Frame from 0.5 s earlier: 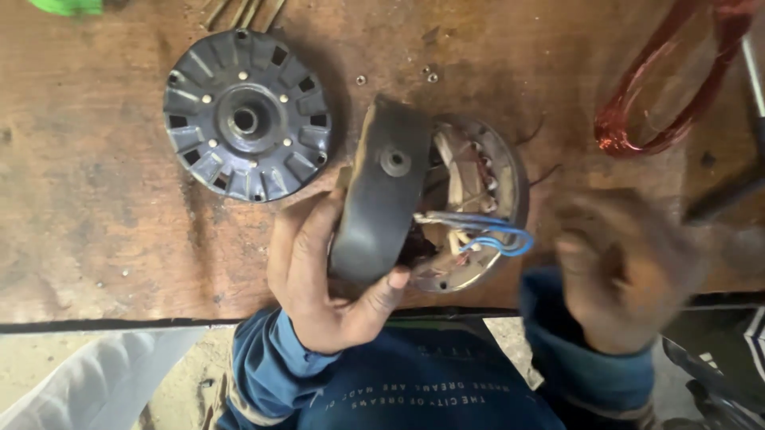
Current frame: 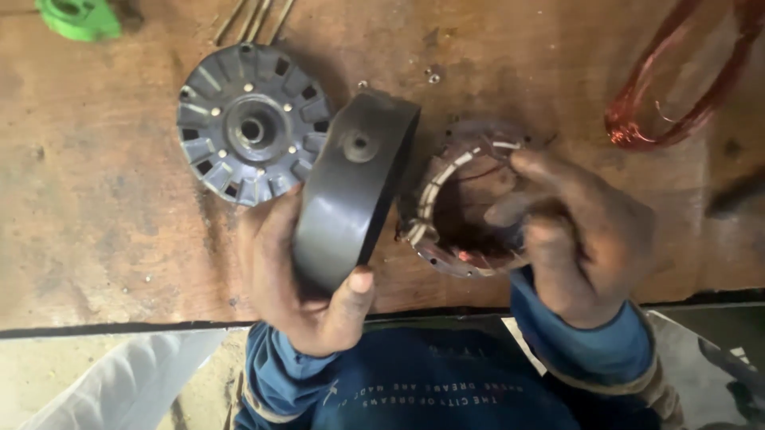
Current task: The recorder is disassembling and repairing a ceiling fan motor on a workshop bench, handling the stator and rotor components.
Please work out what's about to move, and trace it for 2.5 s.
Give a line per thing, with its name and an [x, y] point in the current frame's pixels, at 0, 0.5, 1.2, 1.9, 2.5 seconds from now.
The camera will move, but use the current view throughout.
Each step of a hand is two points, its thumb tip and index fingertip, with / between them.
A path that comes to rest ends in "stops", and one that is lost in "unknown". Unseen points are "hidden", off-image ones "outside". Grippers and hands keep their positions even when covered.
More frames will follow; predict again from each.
dark metal motor housing cover: [355, 191] [378, 189] [452, 200] [290, 156] [494, 197]
blue stator lead wires: [505, 240] [531, 252] [541, 212] [519, 196] [539, 208]
left hand: [370, 269]/[298, 190] [367, 270]/[289, 203] [486, 284]/[504, 279] [186, 243]/[170, 191] [422, 275]/[369, 214]
right hand: [530, 218]/[522, 161] [583, 243]/[593, 219] [573, 228]/[566, 220] [529, 213]/[549, 187] [568, 223]/[590, 208]

